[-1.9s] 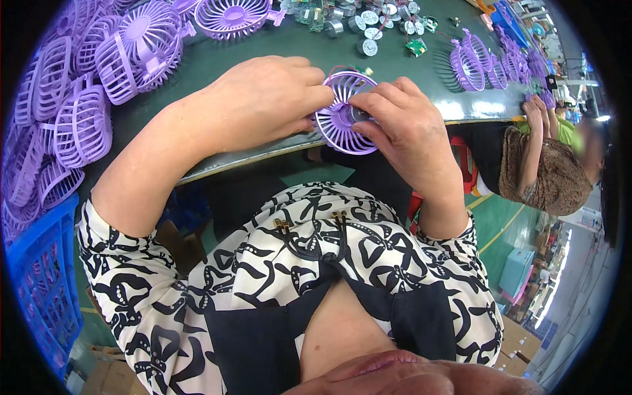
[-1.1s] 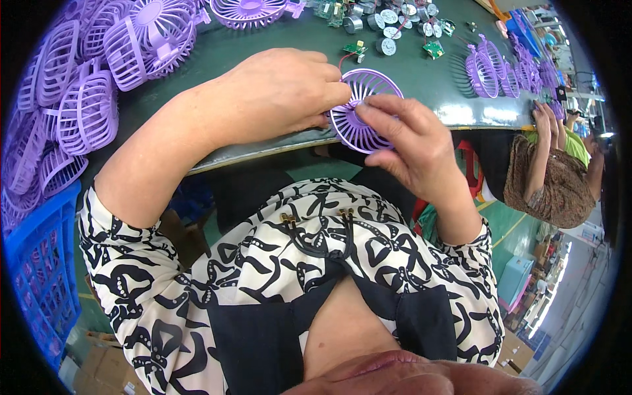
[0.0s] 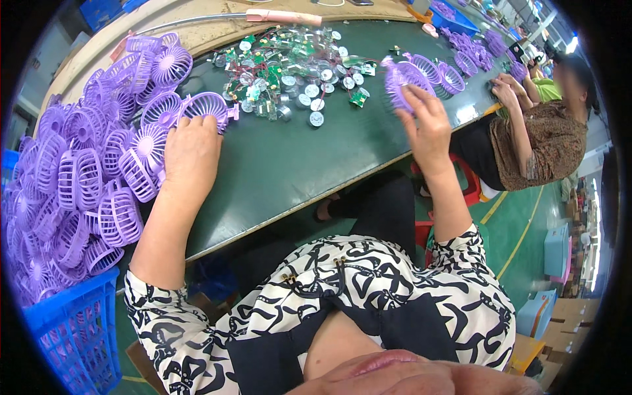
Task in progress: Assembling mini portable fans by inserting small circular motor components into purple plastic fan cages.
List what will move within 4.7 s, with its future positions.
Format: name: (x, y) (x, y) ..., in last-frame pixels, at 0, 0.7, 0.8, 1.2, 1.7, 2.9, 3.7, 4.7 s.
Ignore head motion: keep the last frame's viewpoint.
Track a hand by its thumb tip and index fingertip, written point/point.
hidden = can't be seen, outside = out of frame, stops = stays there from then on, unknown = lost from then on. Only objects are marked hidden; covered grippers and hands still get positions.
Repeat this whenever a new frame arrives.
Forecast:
purple fan cage: (405, 87) (426, 78) stops
purple fan cage: (205, 112) (286, 151) (284, 145) (295, 144) (294, 143) (311, 162) (322, 171) (334, 210)
small motor with wired circuit board: hidden hidden hidden hidden hidden (348, 136) (353, 63) (334, 144)
left hand: (216, 140)/(208, 130) (282, 190)/(285, 181) (281, 184)/(284, 175) (276, 175)/(284, 164) (292, 195)/(290, 175) (275, 184)/(278, 169) (288, 196)/(287, 182) (298, 227)/(300, 212)
right hand: (395, 113)/(400, 92) (353, 63)/(350, 54) (349, 66)/(349, 57) (348, 65)/(353, 58) (351, 73)/(354, 73) (344, 129)/(349, 119) (348, 52)/(347, 57) (332, 160)/(319, 131)

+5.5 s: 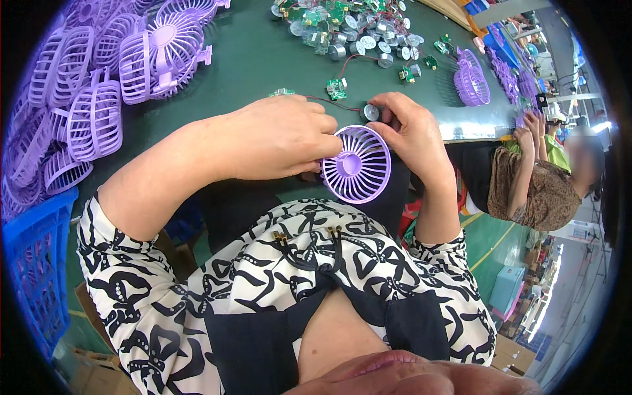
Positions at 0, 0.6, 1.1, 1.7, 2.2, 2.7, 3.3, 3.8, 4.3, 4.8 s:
purple fan cage: (357, 164) (354, 133) (353, 135) (355, 136) (364, 129) (448, 106) (469, 105) (479, 105) stops
purple fan cage: (186, 7) (186, 7) (186, 7) (186, 7) (186, 7) (203, 12) (351, 118) (347, 108) (345, 106) (348, 116)
small motor with wired circuit board: (372, 113) (357, 132) (355, 135) (355, 138) (360, 131) hidden hidden hidden hidden hidden
small motor with wired circuit board: hidden hidden hidden hidden hidden hidden hidden hidden (396, 62) (437, 116)
left hand: (310, 170)/(318, 154) (313, 144)/(317, 131) (312, 147)/(315, 133) (313, 148)/(318, 132) (244, 29)/(240, 5) (200, 31)/(208, 21) (302, 122)/(311, 114) (306, 149)/(333, 122) (302, 127)/(324, 98) (301, 121)/(318, 105)
right hand: (370, 123)/(378, 107) (358, 146)/(361, 126) (357, 148)/(360, 133) (359, 162)/(353, 124) (352, 166)/(354, 132) (430, 121)/(445, 108) (457, 114)/(467, 108) (465, 108)/(475, 100) (387, 69)/(402, 62) (432, 115)/(438, 112)

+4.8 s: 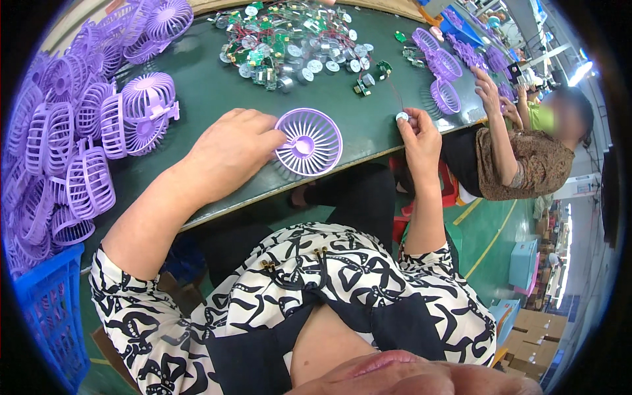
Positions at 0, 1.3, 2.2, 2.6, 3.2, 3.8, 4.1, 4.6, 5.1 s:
purple fan cage: (308, 142) (309, 151) (309, 150) (306, 151) (307, 151) (318, 147) (388, 109) (418, 94) (420, 90)
purple fan cage: hidden hidden hidden hidden hidden hidden hidden (206, 98) (257, 122)
purple fan cage: hidden hidden hidden hidden hidden hidden hidden (205, 67) (179, 57)
small motor with wired circuit board: (403, 118) (314, 149) (308, 149) (310, 151) (311, 150) (313, 151) hidden hidden hidden
left hand: (268, 156)/(279, 138) (270, 162)/(277, 150) (269, 160)/(275, 150) (270, 163)/(272, 153) (272, 164)/(275, 157) (237, 118)/(236, 81) (176, 105)/(179, 94) (171, 65)/(190, 47) (259, 135)/(257, 116)
right hand: (397, 118)/(403, 114) (319, 164)/(311, 143) (322, 186)/(304, 156) (313, 170)/(308, 141) (315, 161)/(309, 144) (323, 184)/(311, 157) (381, 136)/(388, 116) (410, 103)/(415, 85) (410, 109)/(413, 92)

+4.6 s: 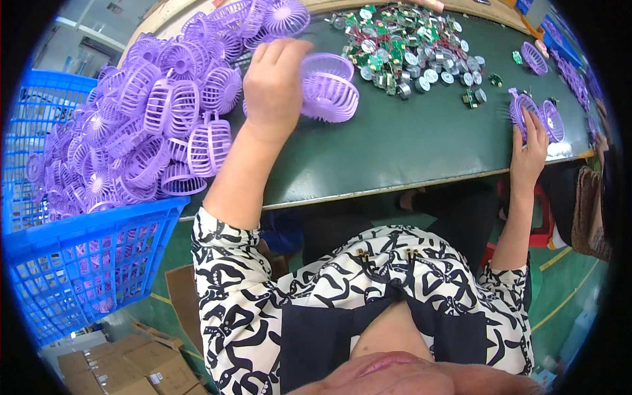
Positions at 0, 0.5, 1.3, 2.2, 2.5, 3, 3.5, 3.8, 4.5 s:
purple fan cage: (329, 98) (380, 126) (397, 117) (422, 168) (422, 173) (421, 174) (421, 174) (422, 173) (417, 170)
purple fan cage: (327, 68) (301, 56) stops
small motor with wired circuit board: hidden hidden hidden hidden (468, 82) (466, 115) (461, 143) (462, 140) (424, 169)
left hand: (295, 64)/(311, 50) (375, 138)/(375, 120) (382, 164)/(404, 132) (379, 169)/(394, 158) (380, 174)/(395, 164) stops
right hand: (517, 128)/(522, 109) (516, 134)/(520, 116) (460, 54)/(463, 52) (466, 73)/(464, 74) (462, 85)/(463, 86) (482, 95)/(486, 94) (455, 154)/(465, 135) (452, 152)/(460, 134) (426, 182)/(423, 161)

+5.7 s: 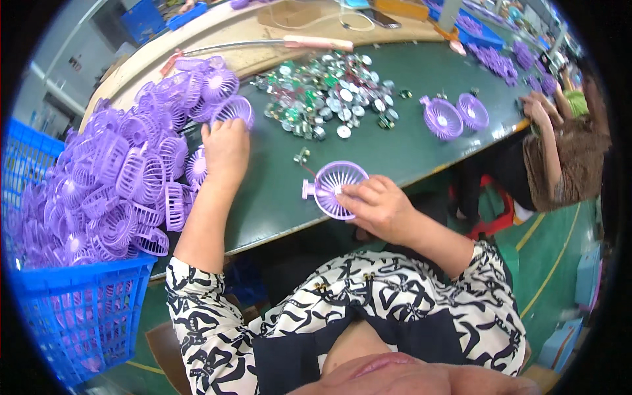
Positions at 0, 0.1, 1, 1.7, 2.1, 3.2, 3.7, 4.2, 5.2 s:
purple fan cage: (342, 190) (355, 172) (448, 109) (448, 109) (448, 109) (448, 109) (448, 109) (448, 109) hidden
purple fan cage: (232, 115) (245, 105) (320, 174) (334, 182) (332, 176) (338, 199) (335, 192) (335, 193) (387, 148)
small motor with wired circuit board: (340, 192) (351, 174) hidden hidden hidden hidden hidden hidden hidden
small motor with wired circuit board: hidden hidden hidden hidden (386, 79) (369, 152) (378, 150) (346, 192) hidden
left hand: (241, 136)/(237, 129) (256, 135)/(253, 131) (294, 197)/(304, 170) (302, 198)/(310, 185) (301, 192)/(307, 181) (308, 209)/(316, 200) (312, 205)/(318, 195) (315, 205)/(318, 195) (232, 157)/(216, 148)
right hand: (353, 218)/(339, 196) (360, 204)/(351, 181) (366, 145)/(363, 124) (360, 110)/(357, 104) (386, 80)/(388, 75) (364, 157)/(366, 148) (371, 163)/(374, 148) (353, 203)/(342, 187) (393, 178)/(388, 154)

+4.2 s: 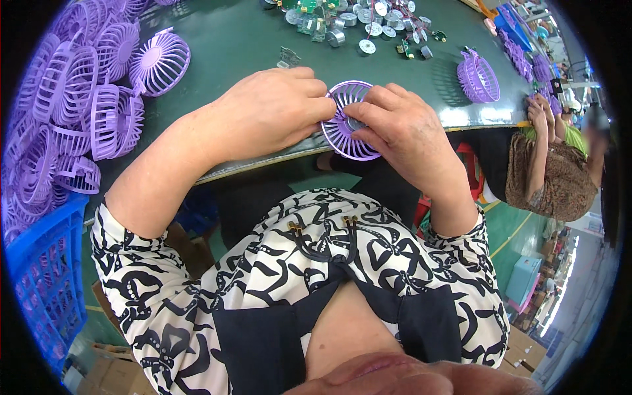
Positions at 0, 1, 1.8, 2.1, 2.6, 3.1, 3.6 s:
purple fan cage: (355, 120) (414, 86) (493, 92) stops
purple fan cage: (159, 63) hidden (174, 53) (306, 3) (365, 84) (369, 116) (366, 112)
small motor with wired circuit board: hidden hidden hidden hidden (440, 22) (397, 49) (388, 78)
left hand: (309, 127)/(318, 115) (200, 48)/(181, 35) (215, 49)/(227, 30) (241, 21)/(254, 1) (292, 94)/(306, 78) (298, 120)/(317, 109) (296, 115)/(314, 104)
right hand: (358, 136)/(351, 113) (399, 118)/(405, 92) (429, 78)/(435, 65) (405, 60)/(416, 53) (465, 11)/(453, 11) (405, 48)/(407, 42) (384, 82)/(388, 74)

